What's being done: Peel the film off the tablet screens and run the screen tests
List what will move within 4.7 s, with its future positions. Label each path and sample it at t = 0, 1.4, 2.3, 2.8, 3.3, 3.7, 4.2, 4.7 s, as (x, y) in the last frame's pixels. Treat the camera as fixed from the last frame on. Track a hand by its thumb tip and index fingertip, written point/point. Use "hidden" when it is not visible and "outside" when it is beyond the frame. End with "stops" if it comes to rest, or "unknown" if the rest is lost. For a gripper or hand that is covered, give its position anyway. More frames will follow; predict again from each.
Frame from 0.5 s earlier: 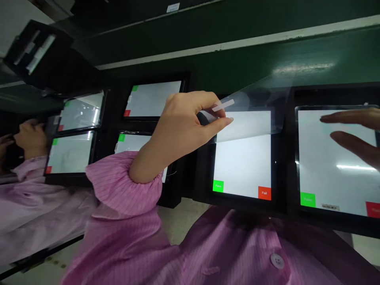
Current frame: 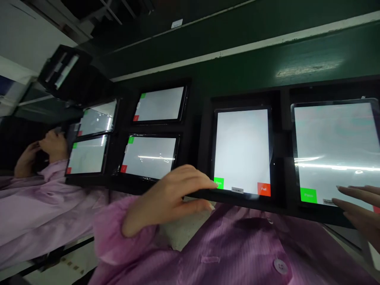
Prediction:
left hand: (217, 202)/(217, 187) (262, 208)/(255, 181) (240, 100)/(237, 99) (235, 108)/(232, 111) (235, 103)/(230, 106) (237, 105)/(232, 109) (218, 183)/(215, 168) (200, 183)/(207, 165)
right hand: (344, 218)/(337, 197) (335, 137)/(322, 117) (296, 108)/(293, 109) (282, 108)/(286, 110) (279, 110)/(282, 111) (278, 104)/(284, 110) (357, 193)/(328, 187) (329, 210)/(307, 195)

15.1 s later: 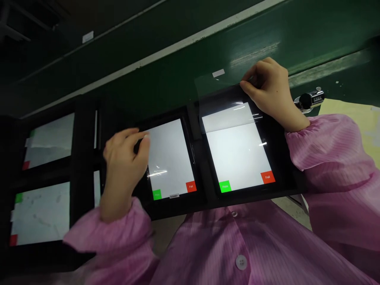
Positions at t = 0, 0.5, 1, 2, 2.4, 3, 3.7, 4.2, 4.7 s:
clear protective film: (226, 101) (223, 103) (224, 107) (236, 150) stops
clear protective film: (168, 158) (168, 158) (168, 158) (157, 174) (130, 147) (141, 151) (168, 212) (173, 224) (172, 228)
left hand: (149, 137)/(151, 137) (179, 115)/(180, 117) (157, 178)/(153, 171) (131, 174)/(125, 182) (87, 172)/(91, 178) (96, 199)/(99, 204) (151, 225)/(162, 224) (160, 238)/(167, 238) (142, 232)/(147, 231)
right hand: (242, 87)/(243, 85) (241, 86)/(242, 87) (240, 88)/(241, 91) (235, 188)/(227, 186) unknown

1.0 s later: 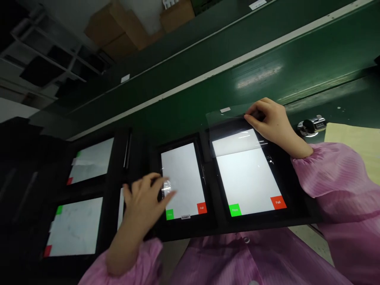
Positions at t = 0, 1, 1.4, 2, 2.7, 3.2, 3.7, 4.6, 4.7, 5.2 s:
clear protective film: (232, 131) (242, 173) stops
clear protective film: (182, 180) (172, 195) (151, 172) (158, 172) (179, 233) (183, 247) (182, 251) (178, 186) stops
left hand: (172, 198)/(167, 190) (151, 194)/(146, 201) (119, 192)/(120, 196) (121, 216)/(122, 221) (164, 247)/(173, 245) (171, 262)/(178, 262) (155, 253)/(160, 253) (158, 233)/(162, 217) (159, 233)/(161, 214) (165, 211)/(165, 197)
right hand: (245, 117)/(246, 118) (245, 211)/(237, 208) unknown

